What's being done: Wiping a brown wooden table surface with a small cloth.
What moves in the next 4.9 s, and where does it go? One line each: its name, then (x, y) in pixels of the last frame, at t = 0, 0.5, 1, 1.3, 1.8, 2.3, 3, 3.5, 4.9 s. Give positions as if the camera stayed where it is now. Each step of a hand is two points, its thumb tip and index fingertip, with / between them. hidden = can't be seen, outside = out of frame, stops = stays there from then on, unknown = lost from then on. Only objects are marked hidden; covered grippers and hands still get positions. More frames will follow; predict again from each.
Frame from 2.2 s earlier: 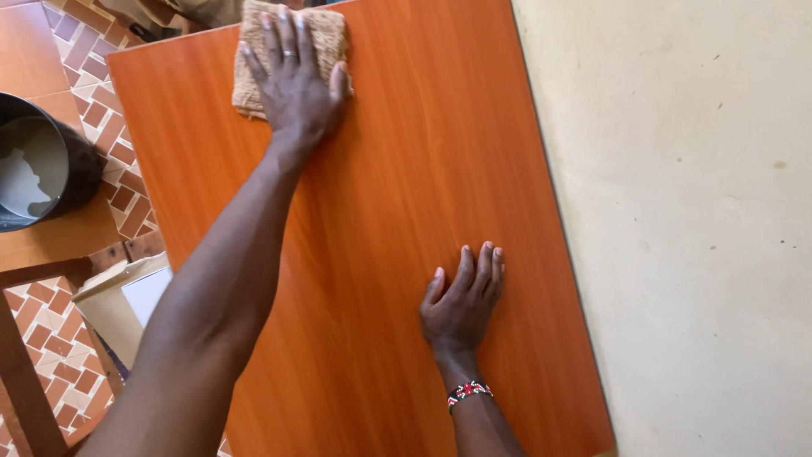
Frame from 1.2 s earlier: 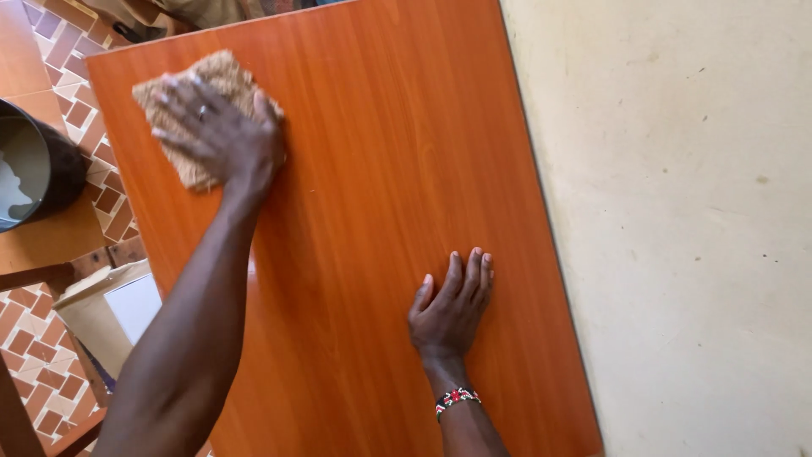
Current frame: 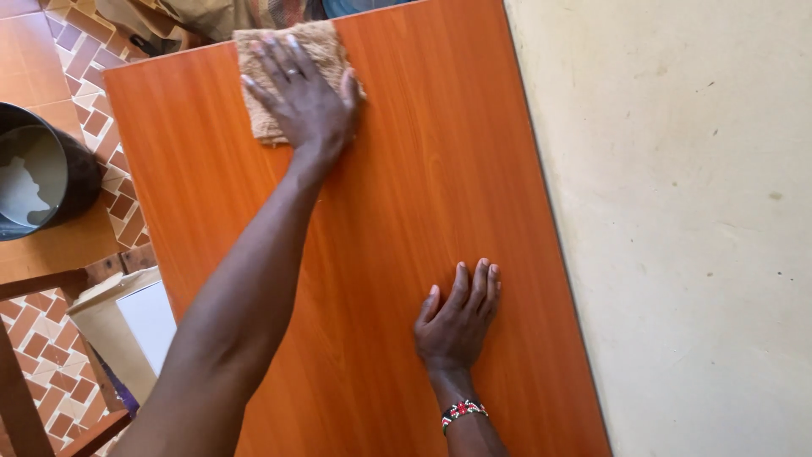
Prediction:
tan folded cloth: (297, 81) (257, 294) (346, 68) (392, 225) (199, 178) (364, 201) (311, 404) (311, 351) (223, 294)
left hand: (350, 69)/(284, 36) (308, 292)/(244, 257) (394, 59)/(337, 20) (436, 244)/(401, 197) (239, 164)/(178, 140) (404, 216)/(365, 176) (347, 411)/(306, 373) (354, 345)/(306, 309) (268, 267)/(191, 260)
right hand: (437, 286)/(466, 264) (439, 285)/(468, 263) (437, 283)/(464, 260) (439, 287)/(465, 265) (440, 281)/(467, 259) (443, 284)/(471, 262) (450, 280)/(481, 259) (427, 307)/(453, 272) (423, 305)/(448, 272)

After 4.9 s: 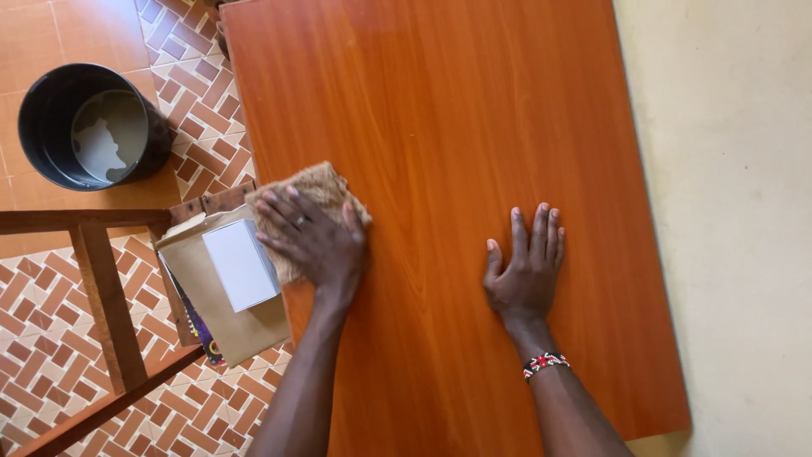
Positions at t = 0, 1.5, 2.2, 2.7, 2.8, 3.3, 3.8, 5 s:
tan folded cloth: (308, 222) (326, 206) (345, 53) (350, 336) (344, 325) (307, 152) (294, 66) (371, 91)
left hand: (347, 202)/(284, 188) (367, 196)/(305, 172) (390, 55)/(343, 16) (394, 336)/(344, 305) (386, 332)/(333, 302) (346, 139)/(284, 122) (335, 45)/(269, 25) (416, 96)/(359, 42)
right hand: (492, 242)/(519, 210) (487, 252)/(514, 221) stops

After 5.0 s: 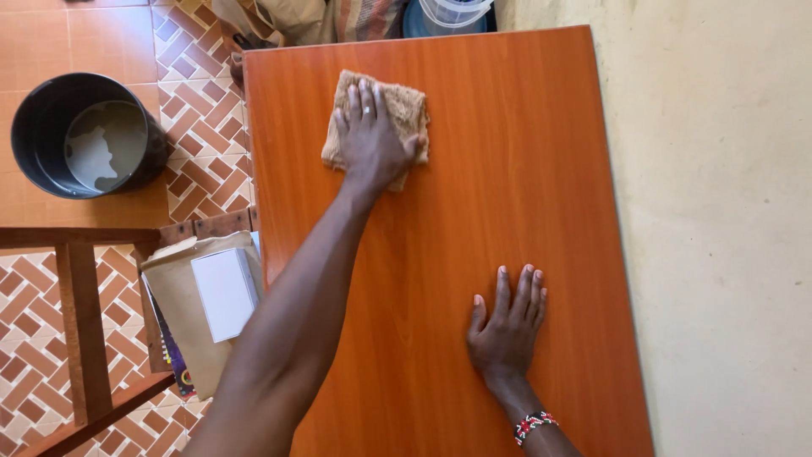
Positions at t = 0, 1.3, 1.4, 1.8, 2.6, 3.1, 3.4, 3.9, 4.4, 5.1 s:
tan folded cloth: (377, 128) (371, 230) (378, 179) (363, 76) (338, 103) (366, 209) (345, 383) (310, 107) (387, 217) (327, 126)
left hand: (420, 138)/(371, 83) (412, 248)/(373, 199) (419, 194)/(378, 143) (406, 93)/(367, 26) (382, 119)/(335, 64) (403, 235)/(379, 182) (385, 396)/(335, 356) (361, 108)/(292, 66) (431, 239)/(402, 193) (372, 120)/(312, 88)

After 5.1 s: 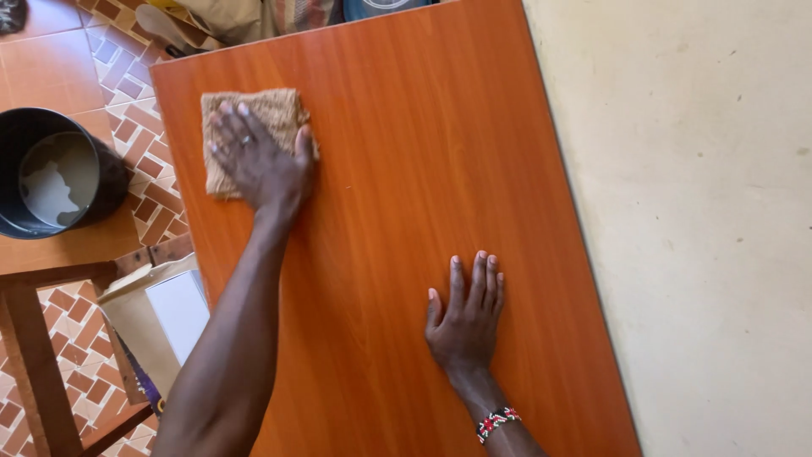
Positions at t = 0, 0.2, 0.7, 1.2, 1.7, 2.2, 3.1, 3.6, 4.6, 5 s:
tan folded cloth: (258, 142) (285, 87) (366, 209) (290, 249) (357, 80) (391, 288) (439, 404) (518, 348) (499, 60) (449, 187)
left hand: (304, 129)/(235, 105) (331, 72)/(265, 50) (412, 225)/(371, 179) (323, 245)/(276, 213) (387, 77)/(347, 45) (424, 299)/(396, 261) (343, 325)/(283, 305) (340, 301)/(284, 296) (350, 301)/(298, 293) (348, 297)/(294, 291)
right hand: (431, 290)/(459, 257) (432, 289)/(460, 256) (434, 293)/(460, 260) (429, 293)/(457, 259) (435, 292)/(464, 258) (436, 296)/(461, 266) (401, 429)/(421, 391) (480, 338)/(525, 319) (470, 37)/(517, 19) (407, 193)/(440, 161)

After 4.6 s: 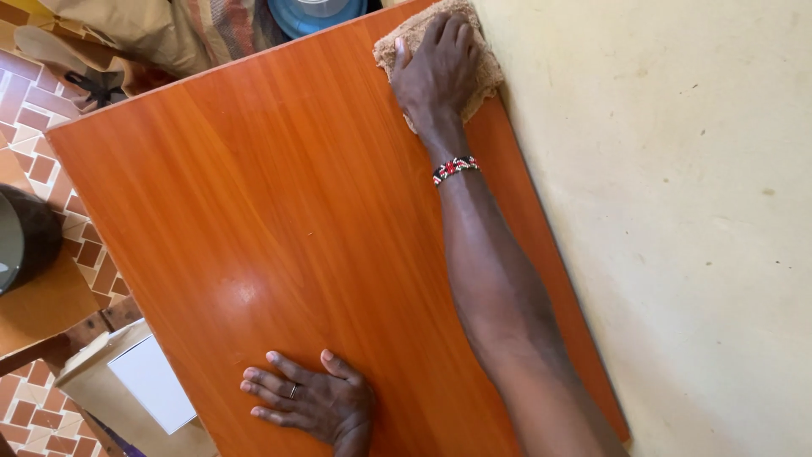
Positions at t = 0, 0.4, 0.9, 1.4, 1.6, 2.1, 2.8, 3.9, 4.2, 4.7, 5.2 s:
tan folded cloth: (438, 61) (403, 219) (440, 242) (348, 81) (322, 207) (465, 204) (462, 293) (472, 259) (412, 175) (493, 417) (493, 303)
right hand: (402, 41)/(450, 12) (361, 232)/(389, 193) (410, 264)/(442, 232) (299, 82)/(340, 35) (305, 224)/(338, 175) (424, 187)/(468, 161) (432, 286)/(475, 259) (433, 250)/(475, 221) (376, 170)/(413, 134) (458, 423)/(490, 384) (455, 313)/(490, 272)

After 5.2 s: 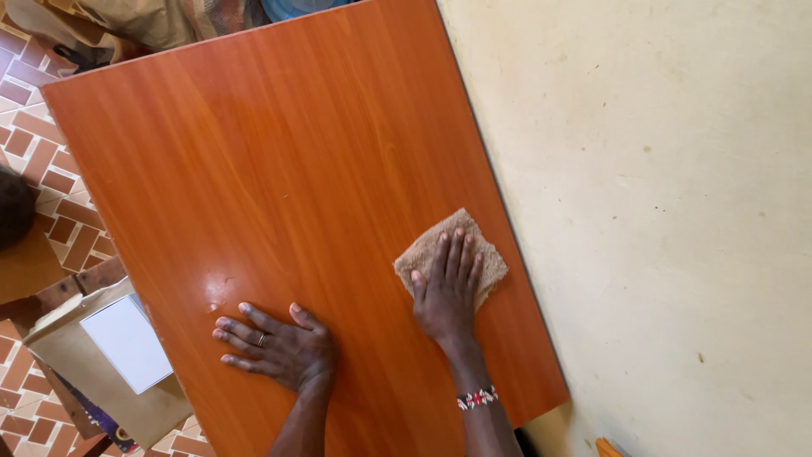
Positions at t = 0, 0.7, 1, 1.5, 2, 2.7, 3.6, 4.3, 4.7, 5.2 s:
tan folded cloth: (450, 263) (405, 375) (358, 431) (415, 399) (344, 408) (481, 293) (456, 255) (249, 286) (335, 386) (268, 336)
left hand: (294, 305)/(239, 307) (283, 302)/(223, 312) (313, 316)/(257, 292) (305, 420)/(260, 352) (303, 402)/(255, 342) (284, 420)/(242, 346) (248, 392)/(250, 337) (248, 409)/(243, 352) (286, 421)/(232, 382) (244, 391)/(213, 363)
right hand: (417, 272)/(448, 235) (371, 402)/(392, 356) outside/(334, 422) (410, 440)/(408, 397) (314, 444)/(317, 399) (450, 294)/(478, 261) (412, 280)/(448, 224) (257, 320)/(215, 293) (350, 423)/(301, 402) (255, 372)/(224, 350)

